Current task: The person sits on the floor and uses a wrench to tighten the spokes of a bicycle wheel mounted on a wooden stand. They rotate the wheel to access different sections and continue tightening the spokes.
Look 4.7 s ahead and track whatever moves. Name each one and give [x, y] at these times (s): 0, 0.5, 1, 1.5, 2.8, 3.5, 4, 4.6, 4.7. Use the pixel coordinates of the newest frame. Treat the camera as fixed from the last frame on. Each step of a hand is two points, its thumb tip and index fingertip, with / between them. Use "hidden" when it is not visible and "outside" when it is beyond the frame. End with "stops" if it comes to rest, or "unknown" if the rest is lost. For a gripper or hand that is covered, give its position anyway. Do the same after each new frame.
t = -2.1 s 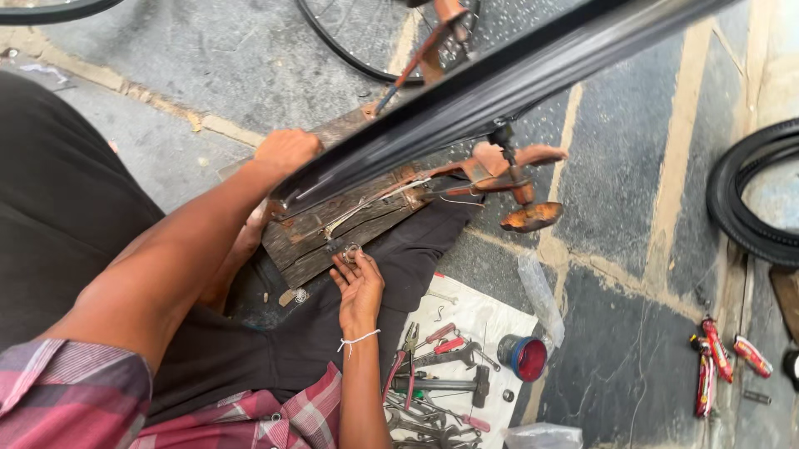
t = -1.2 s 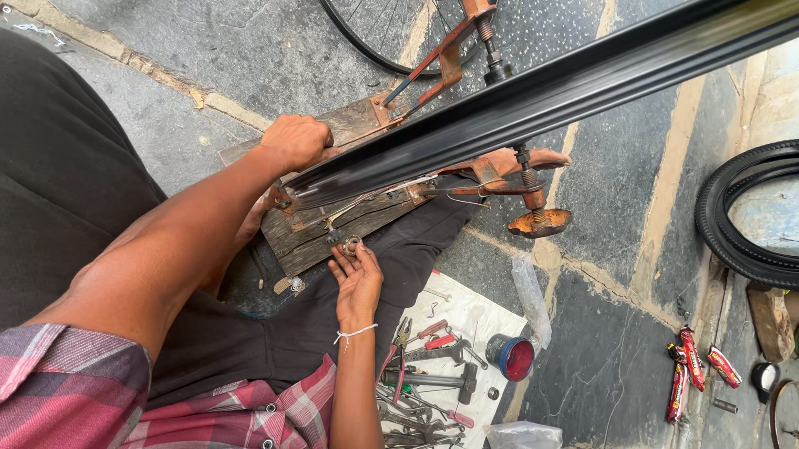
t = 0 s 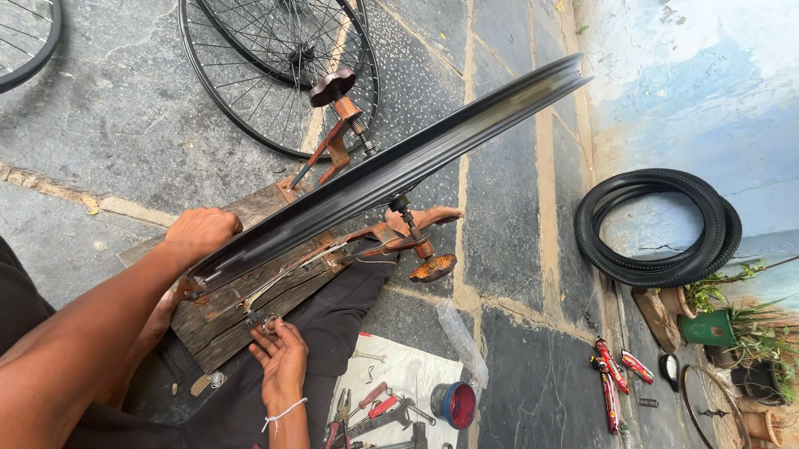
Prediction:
black spoked bicycle wheel: [393, 172] [389, 172] [392, 171] [393, 170] [398, 174] [383, 168] [377, 169] [364, 167] [364, 167]
round metal spoke wrench: [271, 324] [269, 325] [271, 325] [271, 323] [217, 305] [213, 309] [221, 320] [222, 300] [226, 297]
left hand: [231, 230]/[235, 232] [233, 234]/[235, 235] [232, 232]/[235, 234] [237, 234]/[236, 235] [251, 233]/[237, 232] [240, 230]/[231, 232] stops
right hand: [280, 323]/[271, 326] [280, 322]/[271, 326] [281, 323]/[273, 328] [280, 323]/[272, 326] [196, 283]/[221, 299] [196, 286]/[217, 307] [194, 289]/[221, 318] [210, 290]/[225, 302] [214, 290]/[229, 300]

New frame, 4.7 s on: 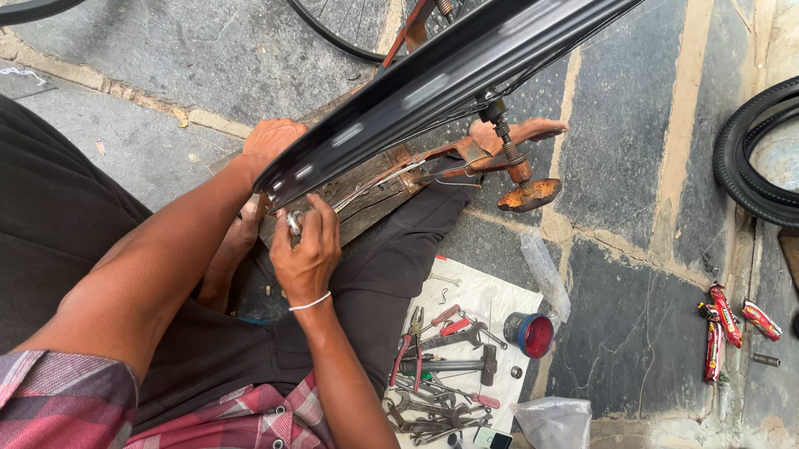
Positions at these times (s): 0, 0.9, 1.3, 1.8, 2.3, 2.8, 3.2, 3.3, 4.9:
black spoked bicycle wheel: [443, 77] [473, 83] [497, 106] [687, 147] [622, 130] [587, 132] [577, 139] [573, 139] [480, 121]
round metal spoke wrench: [295, 222] [300, 256] [497, 236] [503, 220] [514, 192] [507, 177] hidden hidden [452, 212]
left hand: [306, 147]/[297, 152] [320, 140]/[311, 139] outside [540, 269]/[623, 107] [478, 239]/[501, 148] [452, 242]/[470, 181] [445, 240]/[470, 175] [443, 244]/[472, 169] outside
right hand: [283, 214]/[298, 225] [287, 258]/[299, 258] [478, 253]/[487, 243] [566, 190]/[606, 163] [506, 212]/[519, 131] [476, 183]/[473, 144] [461, 210]/[459, 133] [459, 205]/[442, 150] [448, 211]/[437, 212]

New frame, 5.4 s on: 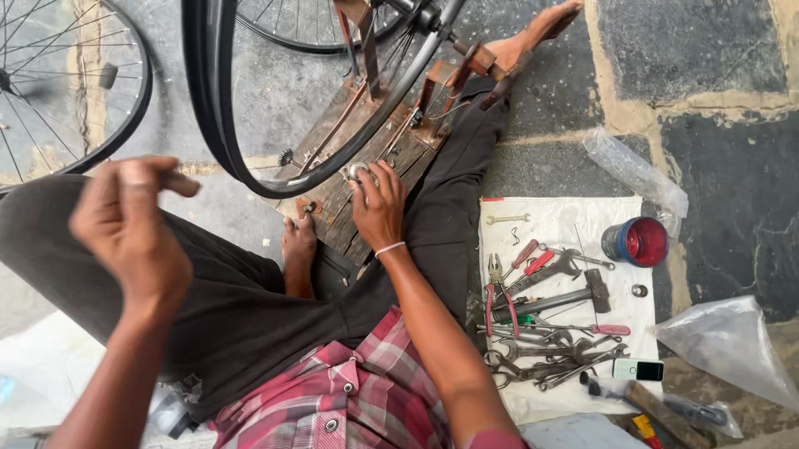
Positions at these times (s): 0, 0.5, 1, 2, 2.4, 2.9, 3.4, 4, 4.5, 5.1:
black spoked bicycle wheel: [318, 69] [303, 84] [303, 82] [300, 87] [302, 92] [316, 89] [329, 93] [307, 88] [332, 35] outside
round metal spoke wrench: [357, 172] [345, 175] [346, 177] [346, 178] [346, 177] [348, 174] [351, 174] [352, 177] [349, 176] [335, 103]
left hand: [133, 169]/[169, 180] [227, 186]/[236, 196] [232, 184]/[244, 195] [264, 216]/[254, 186] [291, 201]/[279, 184] [216, 152]/[207, 141] [226, 11]/[213, 16] [304, 198]/[293, 185] [213, 159]/[176, 115] [248, 170]/[168, 67]
right hand: [355, 184]/[360, 172] [341, 188]/[345, 179] [342, 188]/[347, 179] [343, 190]/[348, 179] [343, 190]/[348, 180] [346, 185]/[351, 176] [348, 187]/[353, 177] [348, 189]/[352, 179] [350, 185]/[355, 175] [326, 137]/[349, 96]

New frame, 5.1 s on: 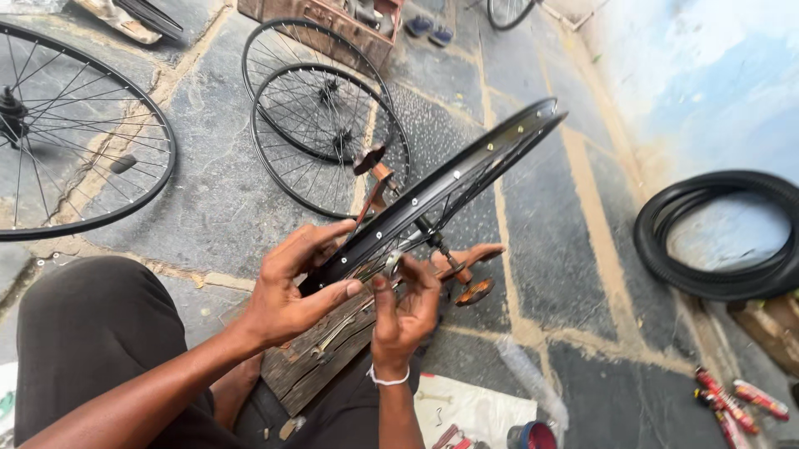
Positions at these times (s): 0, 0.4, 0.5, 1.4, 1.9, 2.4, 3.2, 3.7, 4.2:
black spoked bicycle wheel: [431, 200] [408, 205] [409, 208] [415, 197] [410, 215] [409, 212] [415, 205] stops
round metal spoke wrench: [392, 264] hidden hidden hidden hidden [370, 264] hidden hidden [351, 299]
left hand: [357, 287]/[348, 221] [346, 286]/[335, 236] [346, 288]/[336, 246] [348, 285]/[338, 247] [345, 298]/[327, 232] [345, 291]/[342, 230] [343, 295]/[340, 244] [343, 292]/[336, 241] [344, 291]/[350, 234]
right hand: [379, 281]/[400, 263] [350, 276]/[350, 239] [351, 281]/[343, 232] [340, 270]/[365, 244] [358, 288]/[377, 261] [360, 263]/[369, 227] [351, 268]/[347, 229] [343, 265]/[361, 242] [338, 278]/[365, 252]

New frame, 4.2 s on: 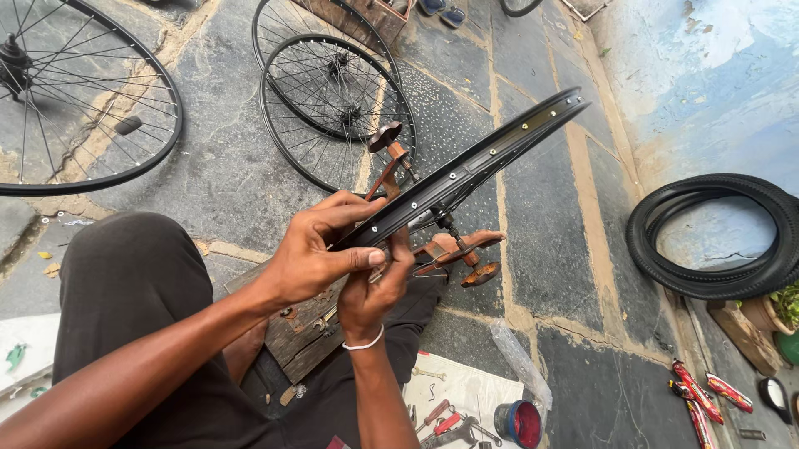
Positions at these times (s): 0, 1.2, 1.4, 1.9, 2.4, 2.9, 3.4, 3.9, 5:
black spoked bicycle wheel: [447, 185] [376, 210] [366, 223] [349, 221] stops
round metal spoke wrench: [378, 268] [328, 288] [314, 292] stops
left hand: [376, 258]/[382, 206] [216, 231]/[233, 239] [243, 245]/[252, 258] [260, 259]/[262, 272] [262, 260]/[264, 274] [263, 261]/[265, 274] [264, 261]/[266, 275] [263, 262]/[265, 275] [281, 290]/[280, 272]
right hand: [369, 247]/[392, 225] [327, 292]/[333, 289] [310, 298]/[317, 291] stops

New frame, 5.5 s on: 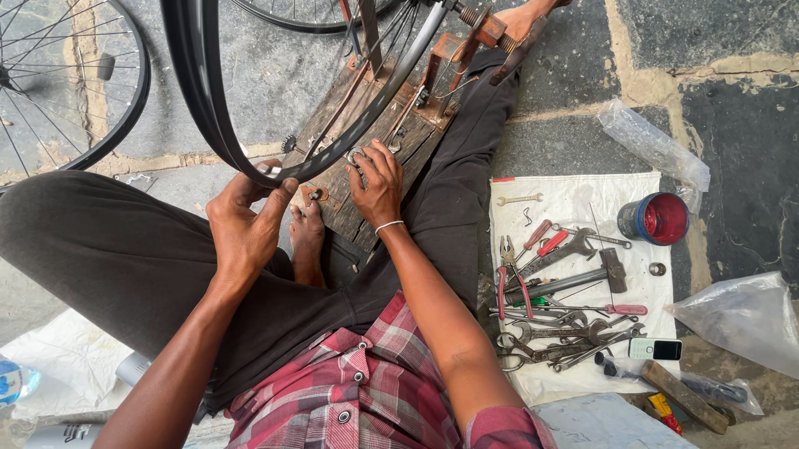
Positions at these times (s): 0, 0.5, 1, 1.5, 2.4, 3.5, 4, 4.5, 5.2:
black spoked bicycle wheel: [303, 69] [310, 69] [315, 80] [300, 75] outside outside outside outside outside
round metal spoke wrench: [355, 156] [354, 157] [355, 158] [356, 156] [381, 156] hidden hidden [222, 106] hidden
left hand: [289, 184]/[276, 164] [155, 28]/[165, 46] [234, 68]/[219, 55] [302, 179]/[285, 163] [258, 108]/[187, 11] [205, 159]/[173, 76] [212, 149]/[181, 76] [218, 142]/[171, 59] [213, 57]/outside
right hand: [352, 167]/[356, 158] [351, 166]/[357, 156] [352, 169]/[358, 160] [353, 166]/[358, 156] [369, 157]/[381, 147] [239, 117]/[196, 42] [243, 107]/[186, 49] [164, 86]/[178, 30] [241, 26]/outside

